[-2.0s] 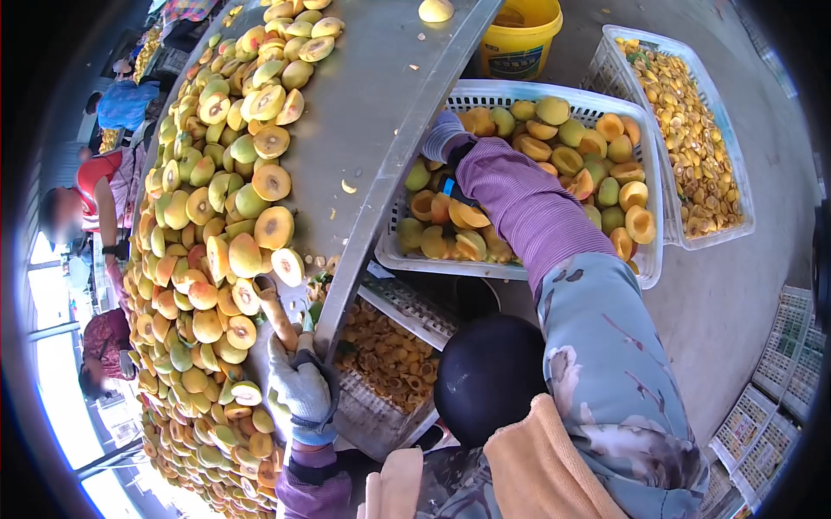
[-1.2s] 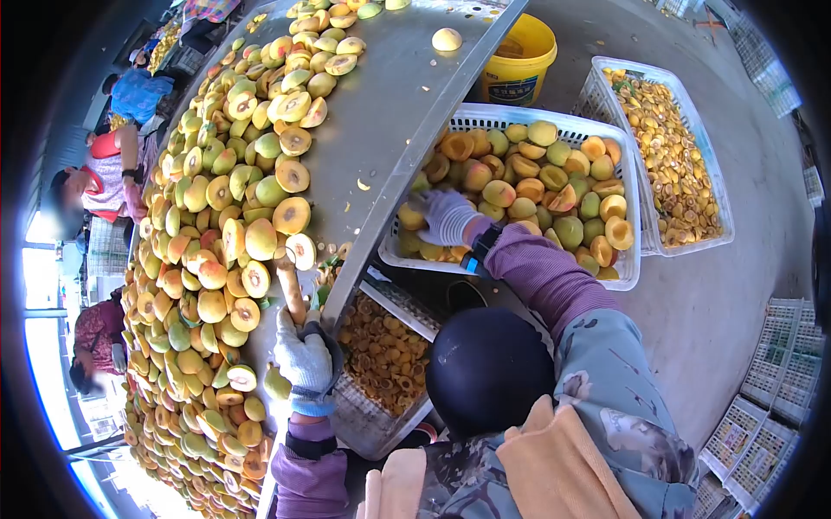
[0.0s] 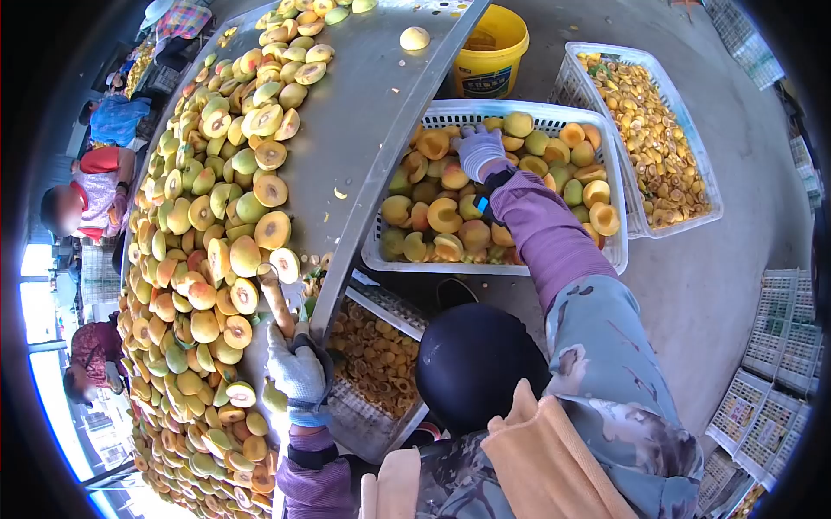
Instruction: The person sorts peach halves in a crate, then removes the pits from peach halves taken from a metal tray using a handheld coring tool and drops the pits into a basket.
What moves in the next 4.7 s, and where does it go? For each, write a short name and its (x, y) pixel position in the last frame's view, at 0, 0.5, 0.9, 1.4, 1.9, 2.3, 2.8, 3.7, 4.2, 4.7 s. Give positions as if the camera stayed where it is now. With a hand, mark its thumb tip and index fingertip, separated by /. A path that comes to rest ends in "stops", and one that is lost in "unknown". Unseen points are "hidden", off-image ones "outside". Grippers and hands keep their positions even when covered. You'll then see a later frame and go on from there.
right hand: (462, 151)/(458, 138) (436, 227)/(425, 215) (428, 235)/(421, 218) (483, 210)/(472, 192) (538, 190)/(548, 176) (506, 255)/(502, 243) (544, 231)/(549, 216) (595, 224)/(598, 211) (583, 246)/(594, 237) (564, 250)/(562, 236)

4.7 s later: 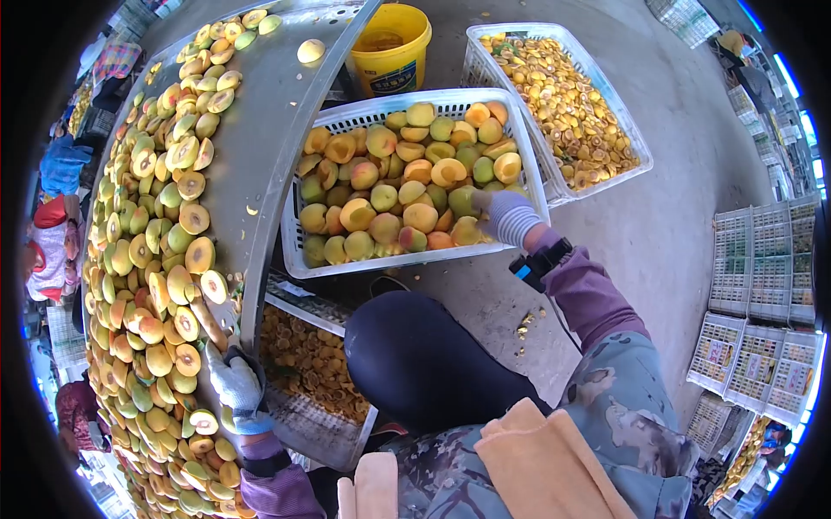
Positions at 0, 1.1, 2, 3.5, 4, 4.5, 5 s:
wooden-handled coring tool: (208, 320) (210, 323) (209, 323) (209, 321) (188, 330) outside (213, 505)
left hand: (230, 344)/(217, 328) (233, 348)/(217, 333) (234, 351)/(215, 334) (232, 351)/(212, 334) (213, 357)/(193, 345) outside (232, 505)/(222, 499)
right hand: (479, 226)/(475, 213) (406, 118)/(439, 107) (454, 118)/(463, 106) (374, 144)/(378, 120) (483, 253)/(492, 236) (444, 179)/(446, 149) (463, 189)/(458, 175)

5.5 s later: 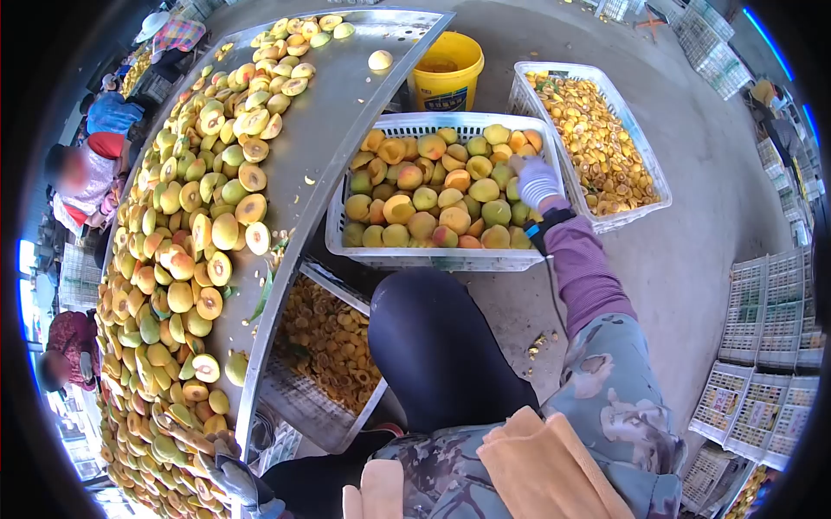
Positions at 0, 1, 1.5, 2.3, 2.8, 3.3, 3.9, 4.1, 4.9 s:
wooden-handled coring tool: (192, 439) (191, 440) (240, 422) (249, 412) (314, 347) (281, 362) (248, 376) (224, 368) (225, 351)
orange-yellow peach half: hidden hidden hidden hidden hidden hidden hidden (173, 432) (180, 400)
left hand: (212, 443)/(205, 435) (219, 441)/(212, 433) (267, 440)/(266, 428) (214, 477)/(202, 465) (132, 454)/(132, 451) (116, 405)/(107, 377) (179, 445)/(156, 428) (208, 446)/(180, 432) (183, 422)/(175, 379)
right hand: (515, 177)/(515, 167) (527, 183)/(527, 185) (321, 344)/(313, 329) (222, 410)/(231, 397) (307, 356)/(307, 344) (256, 360)/(257, 340) (251, 391)/(250, 375) (226, 383)/(221, 364) (222, 366)/(229, 356)

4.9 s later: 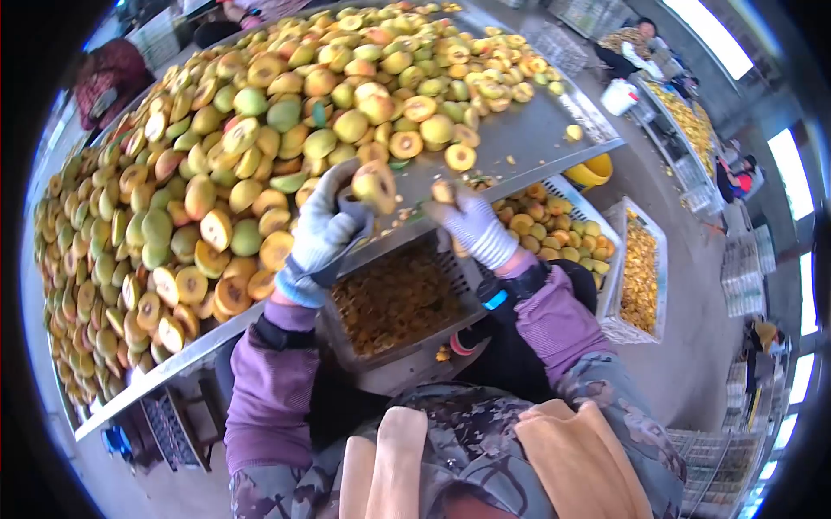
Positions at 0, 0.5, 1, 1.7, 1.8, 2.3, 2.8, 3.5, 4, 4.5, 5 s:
wooden-handled coring tool: (445, 199) (409, 203) (398, 201) (379, 212) (377, 213) (371, 226) (363, 240) (363, 247) (362, 252) (379, 268) (426, 324)
orange-yellow peach half: (374, 187) (364, 197) (350, 198) (352, 207) (351, 208) (348, 215) (345, 215) (348, 217) (350, 227) (381, 233) (441, 294)
left hand: (369, 206)/(359, 169) (346, 214)/(346, 183) (353, 210)/(338, 179) (351, 213)/(335, 182) (351, 216)/(334, 184) (363, 224)/(335, 188) (320, 196)/(347, 189) (321, 198)/(340, 189) (333, 214)/(335, 203) (371, 203)/(385, 217) (407, 255)/(444, 274)
right hand: (429, 206)/(431, 206) (385, 199)/(393, 197) (394, 214)/(396, 193) (384, 226)/(392, 207) (385, 227)/(391, 207) (376, 239)/(382, 218) (361, 259)/(369, 236) (358, 265)/(354, 247) (357, 273)/(348, 255) (371, 292)/(363, 273) (418, 344)/(423, 354)

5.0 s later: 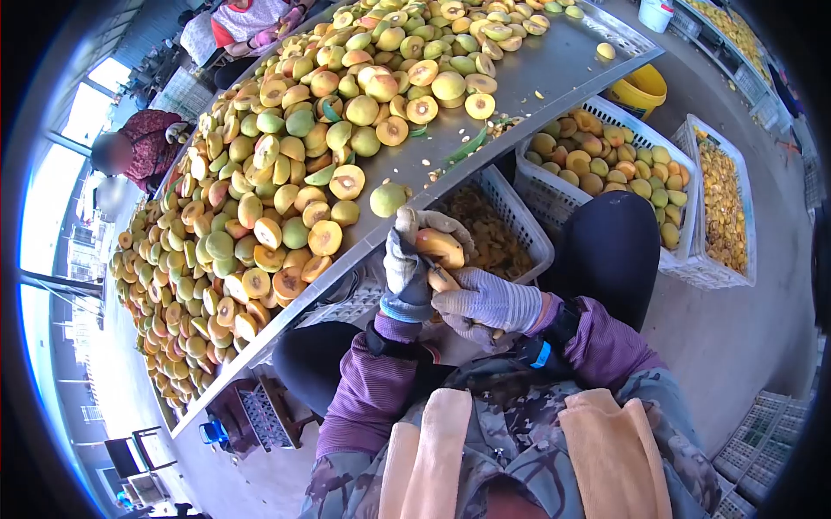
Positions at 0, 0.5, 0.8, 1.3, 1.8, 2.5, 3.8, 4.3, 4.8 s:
wooden-handled coring tool: (441, 280) (475, 286) (486, 294) (492, 266) (481, 242) (451, 258) (449, 274) (459, 281) (467, 279)
orange-yellow peach half: (439, 247) (422, 251) (499, 190) hidden hidden hidden hidden hidden hidden
yellow peach half: (347, 182) (347, 182) (347, 182) (340, 178) (332, 173) (421, 247) (431, 260) (442, 254) (458, 251)
left hand: (393, 213)/(448, 225) (397, 248)/(424, 233) (509, 196)/(498, 179) (372, 171)/(363, 132) (346, 178)/(325, 163) (434, 239)/(426, 218) (406, 236)/(439, 237) (420, 224)/(453, 239) (456, 213)/(472, 236)
right hand: (433, 301)/(443, 312) (465, 288)/(469, 298) (474, 275)/(474, 284) (479, 264)/(482, 274) (472, 254)/(476, 242) (453, 276)/(466, 259) (456, 293)/(459, 272) (454, 297)/(448, 279) (460, 297)/(449, 286)

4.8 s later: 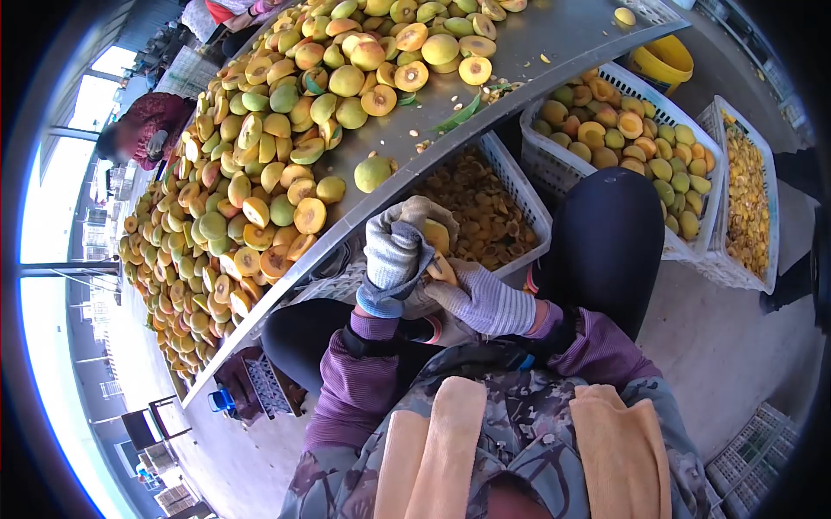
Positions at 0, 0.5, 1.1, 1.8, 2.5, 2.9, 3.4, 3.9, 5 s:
wooden-handled coring tool: (440, 269) (441, 269) (449, 268) (456, 258) (450, 286) (450, 281) (465, 293) (472, 272) (446, 237)
yellow peach half: (434, 236) (440, 235) (436, 227) (422, 222) (440, 230) (446, 230) (427, 203) hidden hidden
green-skinned peach half: (373, 174) (373, 174) (373, 174) (373, 174) (373, 174) (373, 174) (373, 174) hidden (415, 219)
left hand: (421, 200)/(446, 222) (412, 205)/(455, 222) (381, 198)/(446, 199) (404, 208)/(425, 190) (420, 212)/(445, 198) (428, 218)/(447, 200) (399, 180)/(424, 167) (409, 154)/(405, 119) (427, 228)/(426, 202)
right hand: (430, 289)/(421, 275) (431, 291)/(429, 303) (451, 286)/(469, 318) (455, 278)/(447, 261) (452, 309)/(458, 285) (454, 298)/(458, 274) (473, 305)/(481, 290) (474, 288)/(486, 268) (441, 258)/(458, 233)

